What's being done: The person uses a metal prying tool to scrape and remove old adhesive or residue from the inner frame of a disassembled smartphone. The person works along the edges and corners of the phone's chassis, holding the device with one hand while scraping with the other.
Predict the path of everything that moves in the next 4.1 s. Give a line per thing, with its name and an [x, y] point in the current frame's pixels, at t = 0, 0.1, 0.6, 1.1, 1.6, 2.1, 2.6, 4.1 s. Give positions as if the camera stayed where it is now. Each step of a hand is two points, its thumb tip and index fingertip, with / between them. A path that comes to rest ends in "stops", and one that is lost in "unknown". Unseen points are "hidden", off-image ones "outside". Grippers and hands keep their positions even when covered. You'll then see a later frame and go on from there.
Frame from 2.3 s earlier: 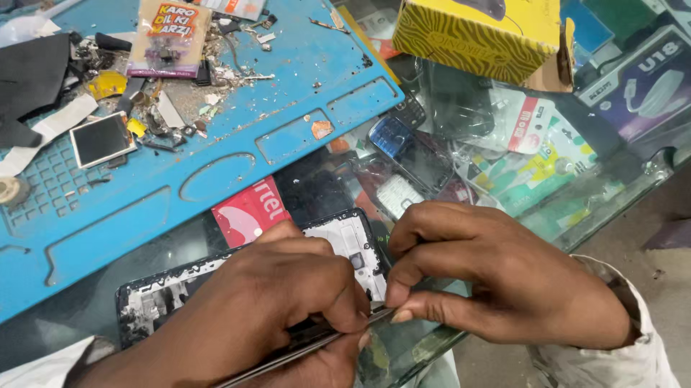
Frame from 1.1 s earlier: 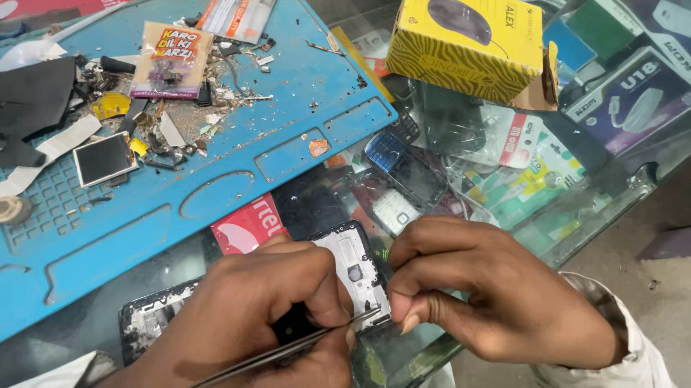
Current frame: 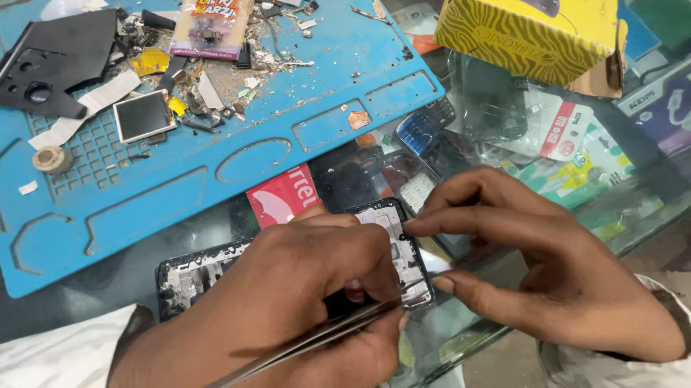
metal tweezers: [308, 344] [307, 343] [283, 349] [304, 346] [306, 334] [306, 330] [290, 325] [322, 344]
left hand: [394, 342]/[370, 313] [396, 338]/[372, 310] [361, 334]/[359, 315] [388, 348]/[378, 320] [389, 334]/[373, 313] [387, 332]/[371, 310] [375, 325]/[356, 307] [390, 344]/[376, 314]
right hand: [448, 291]/[412, 238] [447, 295]/[403, 243] [447, 309]/[403, 237] [444, 317]/[425, 298] [455, 300]/[442, 282] [457, 306]/[437, 274] [466, 281]/[448, 265] [439, 338]/[391, 198]

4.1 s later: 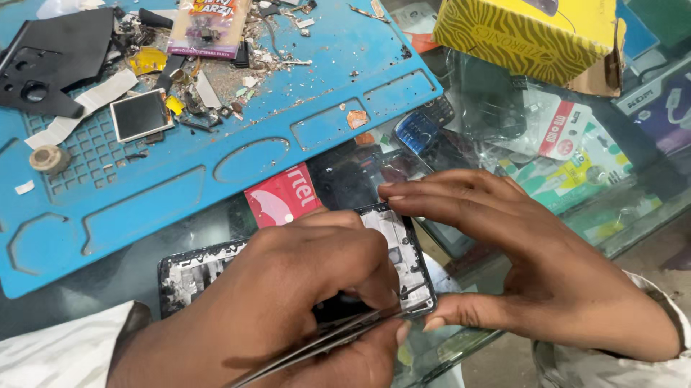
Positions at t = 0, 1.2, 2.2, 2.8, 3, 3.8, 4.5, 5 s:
metal tweezers: [322, 344] hidden hidden [338, 356] [360, 356] [345, 350] hidden hidden
left hand: [390, 344]/[376, 314] [388, 353]/[385, 316] [382, 330]/[378, 297] [393, 348]/[378, 322] [394, 366]/[395, 326] [392, 347]/[386, 305] [381, 380]/[380, 350] [412, 370]/[399, 333]
right hand: [438, 338]/[392, 199] [440, 342]/[401, 226] [433, 345]/[397, 223] [432, 331]/[393, 222] [434, 330]/[391, 221] [431, 329]/[390, 220] [429, 335]/[387, 208] [425, 330]/[388, 215]

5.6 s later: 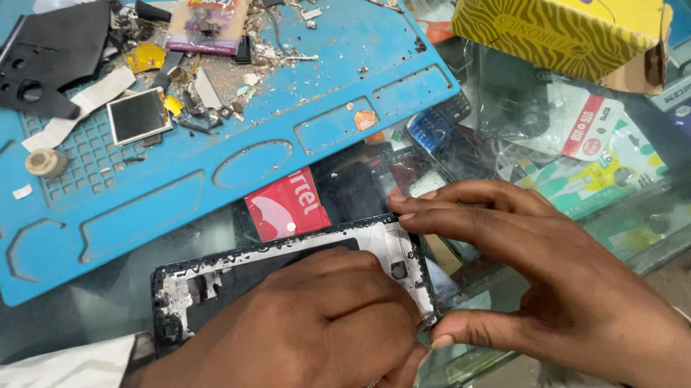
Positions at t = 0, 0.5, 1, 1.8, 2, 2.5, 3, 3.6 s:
metal tweezers: hidden [384, 367] [415, 350] [477, 317] [507, 300] [496, 283] [501, 285] hidden
left hand: [421, 368]/[402, 343] [404, 380]/[397, 352] [390, 364]/[397, 337] [499, 318]/[530, 286] [517, 307]/[547, 271] [507, 285]/[517, 266] [515, 290]/[528, 262] [501, 318]/[512, 285]
right hand: [443, 349]/[401, 215] [443, 360]/[411, 217] [440, 357]/[415, 224] [538, 293]/[572, 195] [548, 290]/[578, 241] [570, 355]/[531, 289] [572, 316]/[533, 287] [525, 323]/[519, 287]

